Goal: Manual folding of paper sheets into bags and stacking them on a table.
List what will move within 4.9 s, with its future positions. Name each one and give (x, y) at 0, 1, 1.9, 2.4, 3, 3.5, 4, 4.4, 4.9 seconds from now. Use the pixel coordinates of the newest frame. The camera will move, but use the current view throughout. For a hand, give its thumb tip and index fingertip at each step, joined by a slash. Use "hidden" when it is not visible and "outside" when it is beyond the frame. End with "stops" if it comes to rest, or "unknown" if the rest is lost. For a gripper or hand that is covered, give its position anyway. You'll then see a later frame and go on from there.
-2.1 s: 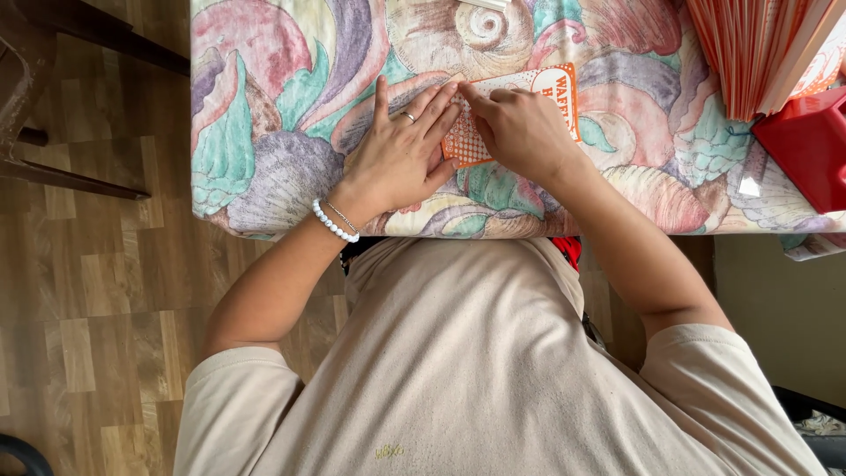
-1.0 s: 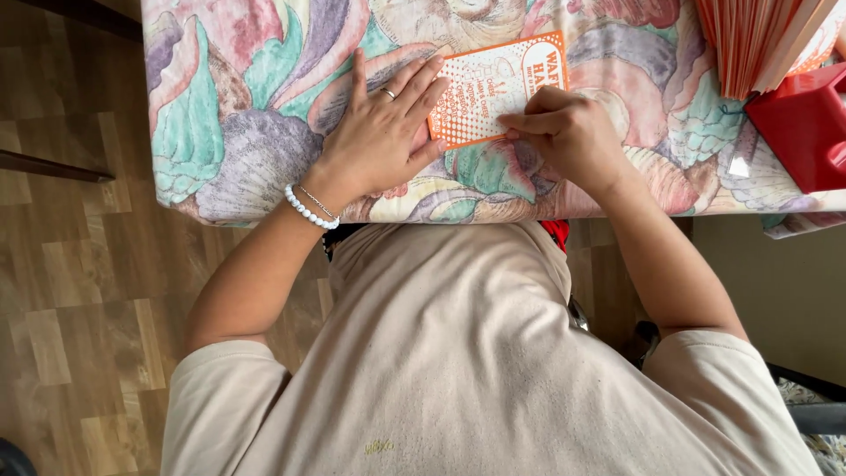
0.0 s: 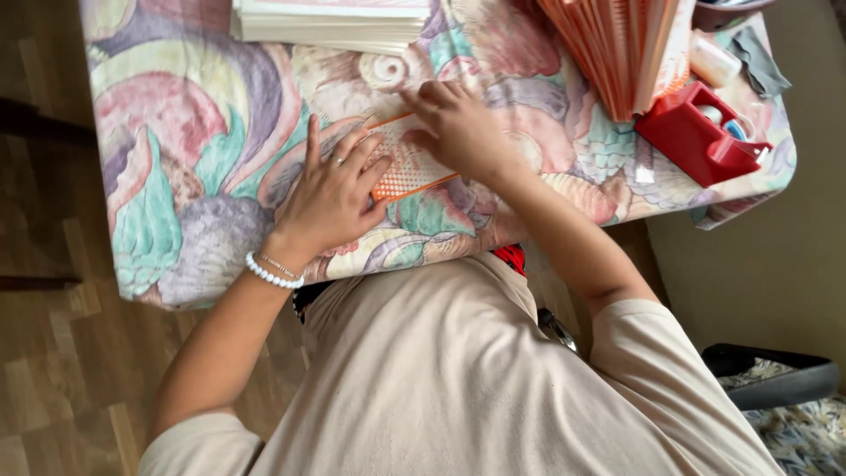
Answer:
folded orange and white paper bag: (420, 151) outside stops
orange-printed white paper sheets: (330, 5) (330, 5) outside outside outside outside outside outside outside
left hand: (387, 199)/(388, 162) (367, 165)/(320, 96) (334, 119)/(312, 77) (315, 1)/(318, 29) outside outside outside outside (405, 22)/outside
right hand: (405, 133)/(400, 89) outside outside outside outside outside outside outside outside

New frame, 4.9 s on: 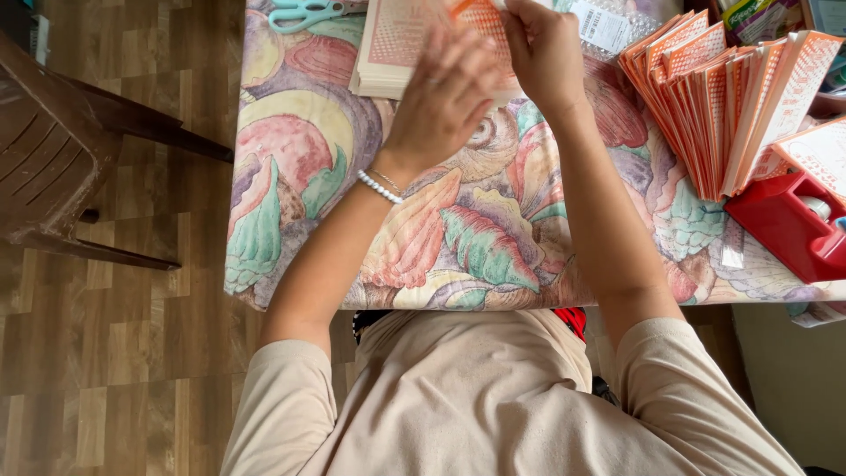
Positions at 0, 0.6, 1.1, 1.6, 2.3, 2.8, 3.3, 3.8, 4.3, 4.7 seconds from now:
orange-printed white paper sheets: (478, 20) (483, 71) (503, 144) (498, 169) (494, 187) (490, 186) (514, 244) (493, 221) (488, 206) (487, 205)
left hand: (502, 99)/(501, 66) (499, 137)/(458, 61) (456, 145)/(461, 140) (444, 163)/(445, 157) (429, 175)/(435, 173) (428, 178)/(438, 179) (458, 168)/(487, 164) (431, 194)/(401, 138) (412, 180)/(424, 176) (408, 182)/(419, 183)
right hand: (510, 11)/(521, 42) (460, 143)/(467, 153) (538, 141)/(571, 105) (551, 160)/(571, 145) (542, 173)/(564, 151) (540, 179)/(560, 164) (525, 216)/(622, 100) (542, 181)/(553, 179) (544, 184)/(561, 179) (548, 187)/(565, 185)

